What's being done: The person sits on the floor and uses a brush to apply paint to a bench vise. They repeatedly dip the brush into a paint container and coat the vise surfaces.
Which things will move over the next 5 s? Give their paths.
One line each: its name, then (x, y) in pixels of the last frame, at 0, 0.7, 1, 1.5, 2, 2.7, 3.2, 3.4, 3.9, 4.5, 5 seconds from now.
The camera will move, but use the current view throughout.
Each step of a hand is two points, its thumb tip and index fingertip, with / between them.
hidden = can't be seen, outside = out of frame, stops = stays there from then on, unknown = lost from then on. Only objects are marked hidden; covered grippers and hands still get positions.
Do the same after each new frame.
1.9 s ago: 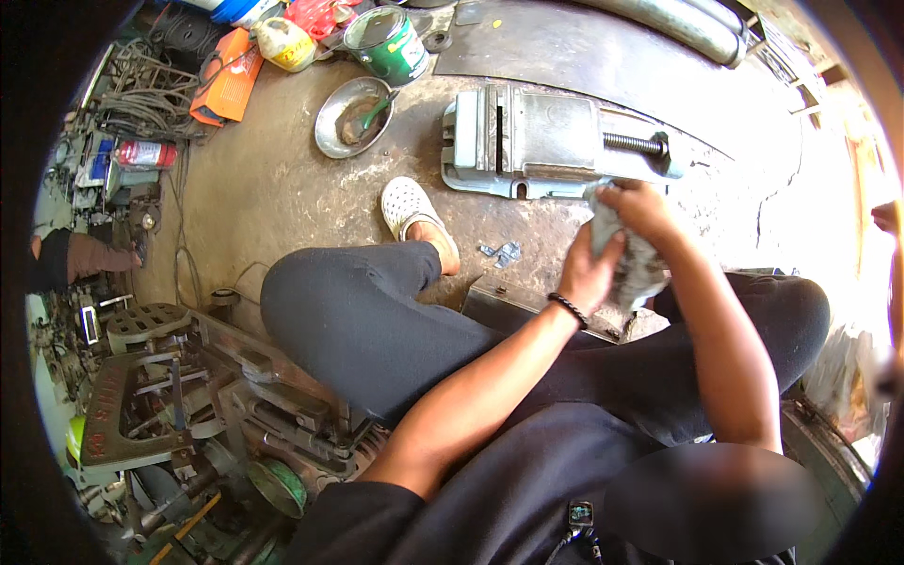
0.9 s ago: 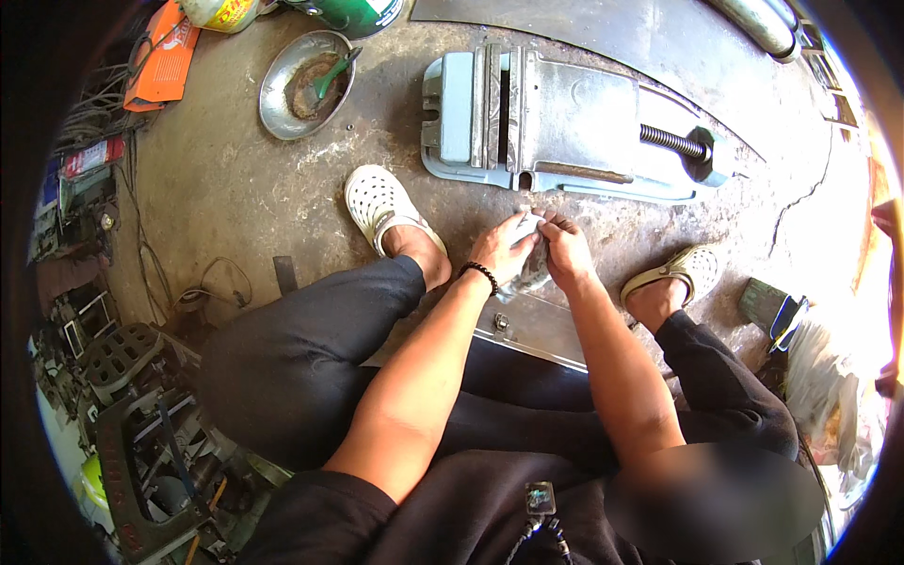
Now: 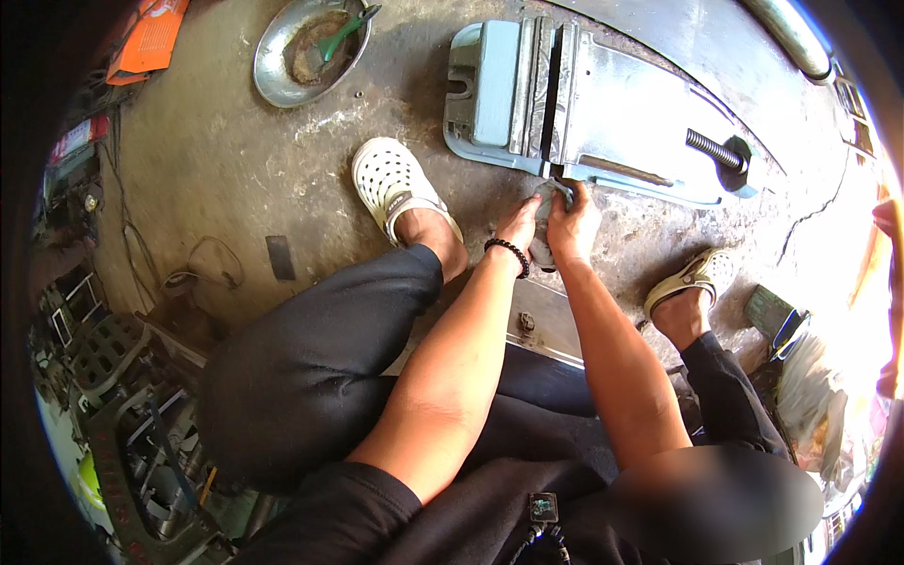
white stained rag: (544, 226) (548, 198) (544, 192) (550, 186) (549, 181) (548, 209) (552, 238) (547, 254) (594, 264) (612, 304) (657, 279)
small dark metal scraper: (562, 191) (571, 180) (570, 180) hidden hidden hidden (558, 172) (548, 202) (609, 227) (625, 243) (698, 396)
left hand: (539, 193)/(529, 202) (537, 183)/(538, 192) (534, 179)/(541, 186) (539, 185)/(558, 192) (542, 181)/(562, 191) (548, 182)/(564, 190) (553, 194)/(566, 201) (550, 211)/(563, 219) (596, 230)/(601, 244) (615, 290)/(606, 294) (658, 276)/(650, 256)
right hand: (558, 194)/(562, 183) (563, 172)/(569, 171) (561, 171)/(565, 170) (555, 198)/(562, 172) (556, 188)/(557, 171) (547, 188)/(552, 179) (555, 198)/(552, 184) (551, 216)/(551, 209) (604, 232)/(604, 225) (615, 259)/(613, 254) (762, 277)/(753, 251)

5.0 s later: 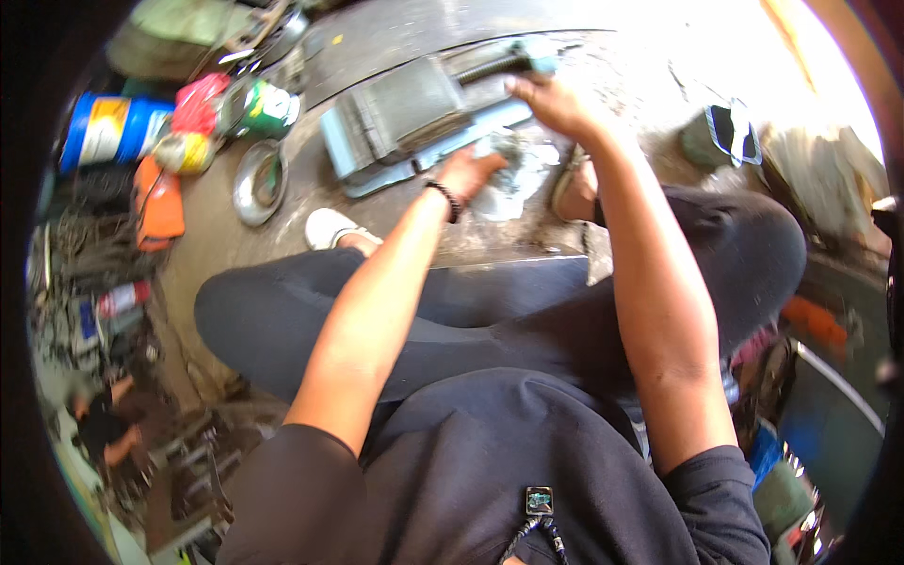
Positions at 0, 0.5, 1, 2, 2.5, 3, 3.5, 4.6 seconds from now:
white stained rag: (511, 172) (472, 191) (361, 176) (254, 209) (245, 247) (251, 228) stops
paintbrush with yellow handle: (739, 130) (739, 130) (736, 124) (470, 165) (455, 182) stops
small dark metal scraper: (659, 241) (807, 342) hidden hidden hidden hidden hidden hidden
left hand: (499, 167)/(496, 163) (471, 156)/(474, 155) (364, 149)/(366, 149) (252, 206)/(252, 205) (243, 241)/(240, 246) (250, 222)/(245, 229) stops
right hand: (492, 79)/(512, 80) (818, 354)/(816, 347) (724, 145)/(717, 161) (503, 173)/(512, 163) (466, 188)/(478, 192) (457, 188)/(467, 190) (462, 196)/(473, 198) (458, 195)/(466, 197)

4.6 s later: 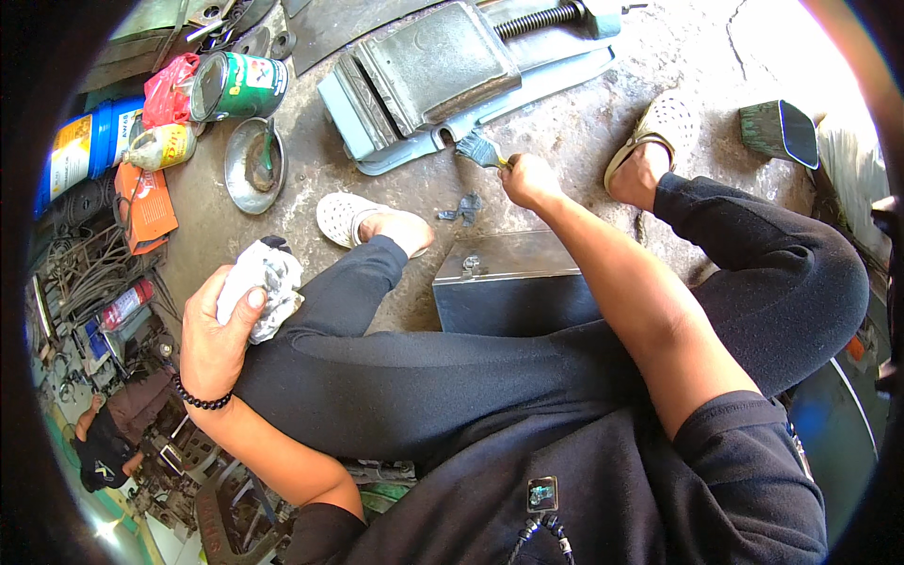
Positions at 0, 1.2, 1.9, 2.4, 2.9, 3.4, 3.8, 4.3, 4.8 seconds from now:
white stained rag: (264, 287) (265, 286) (265, 297) (259, 319) (252, 328) stops
paintbrush with yellow handle: (490, 155) (477, 165) (462, 182) (451, 170) (457, 179) (466, 174) (469, 167) stops
left hand: (264, 286)/(255, 285) (266, 284)/(255, 284) (262, 293)/(254, 293) (257, 321)/(253, 314) (250, 337)/(248, 326) stops
right hand: (500, 172)/(508, 172) (491, 180)/(501, 182) (474, 199)/(486, 200) (467, 188)/(474, 188) (470, 199)/(482, 199) (481, 195)/(491, 191) (487, 189)/(495, 184) stops

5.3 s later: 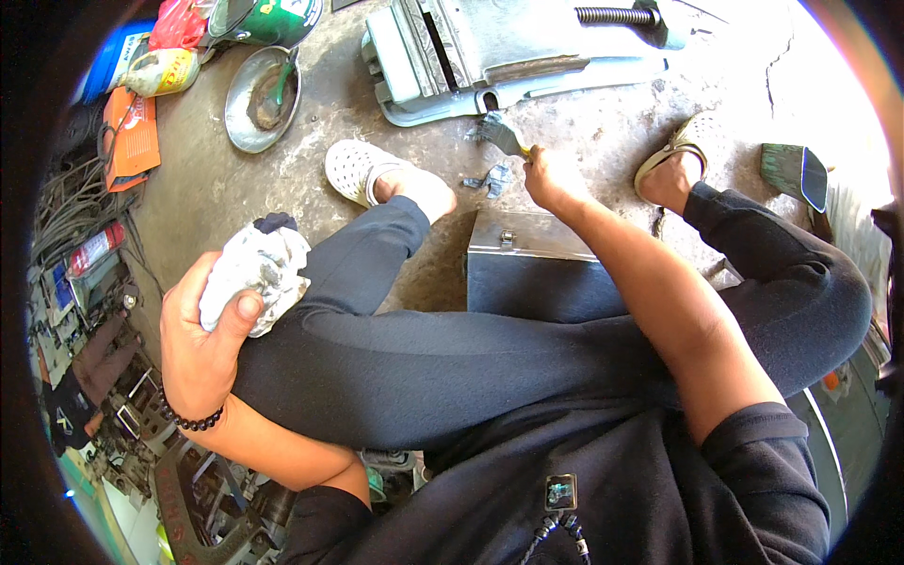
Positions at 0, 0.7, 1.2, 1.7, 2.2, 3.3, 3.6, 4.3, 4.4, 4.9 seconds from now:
white stained rag: (258, 273) (259, 273) (259, 273) (259, 273) (260, 271) (258, 263) (274, 252) (455, 146) (460, 148) (487, 168)
paintbrush with yellow handle: (510, 141) (502, 141) (509, 138) (514, 139) (470, 146) (566, 143) (565, 148) (749, 96) (742, 95) (760, 120)
right hand: (529, 167)/(533, 163) (523, 165)/(527, 162) (528, 163)/(535, 161) (530, 161)/(539, 158) (486, 167)/(497, 168) (580, 159)/(592, 167) (579, 161)/(595, 169) (792, 155)/(790, 135) (789, 150)/(787, 127) (816, 187)/(810, 148)

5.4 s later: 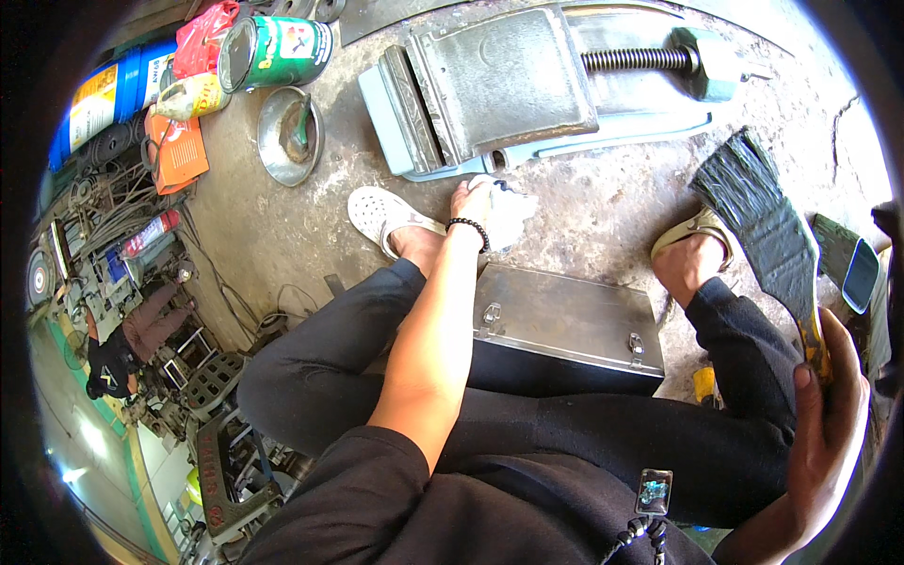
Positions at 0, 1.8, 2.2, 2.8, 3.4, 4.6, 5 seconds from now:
white stained rag: (504, 210) (529, 194) (529, 206) (520, 271) (417, 313) (324, 350) (421, 203)
paintbrush with yellow handle: (784, 258) (770, 271) (769, 271) (840, 260) hidden hidden hidden
left hand: (485, 182)/(485, 179) (536, 187)/(547, 173) (507, 180)/(533, 187) (529, 242)/(526, 242) (439, 271)/(449, 248) (300, 327)/(288, 306) (417, 196)/(422, 175)
right hand: (809, 375)/(827, 319) (800, 384)/(815, 322) (798, 401)/(810, 330) (837, 395)/(865, 341) unknown

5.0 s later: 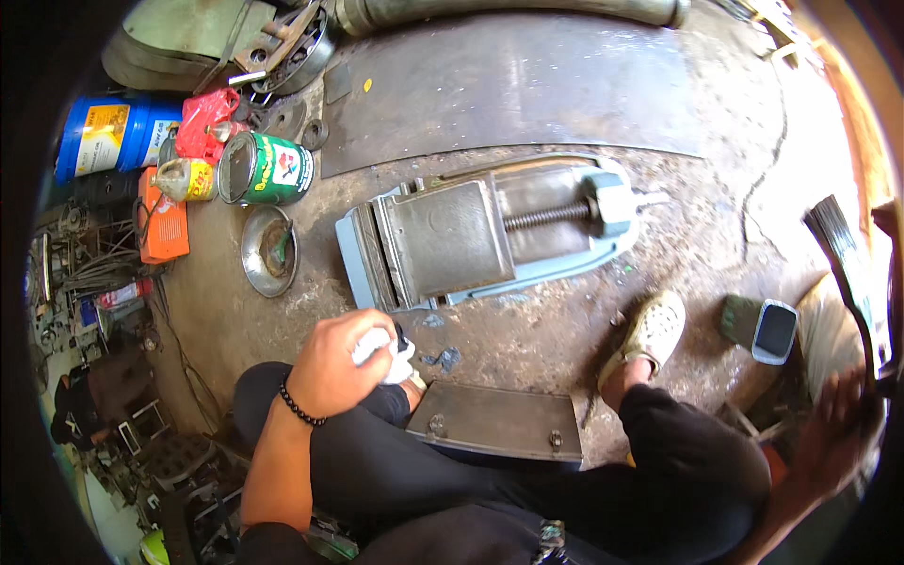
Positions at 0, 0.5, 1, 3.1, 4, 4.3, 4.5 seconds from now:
white stained rag: (387, 353) (374, 364) (367, 452) (363, 454) (381, 452) (387, 455) (388, 456)
paintbrush with yellow handle: (849, 275) (778, 196) (816, 277) (775, 341) (779, 367) (782, 375) (798, 377)
left hand: (385, 349)/(388, 335) (391, 367)/(382, 362) (387, 457)/(378, 446) (359, 446)/(349, 429) (374, 447)/(371, 429) (379, 450)/(376, 434) (379, 452)/(377, 436)
right hand: (875, 397)/(871, 368) (864, 249)/(835, 215) (873, 400)/(866, 343) (794, 361)/(785, 359) (788, 379)/(788, 377) (797, 386)/(797, 384) (803, 391)/(806, 385)

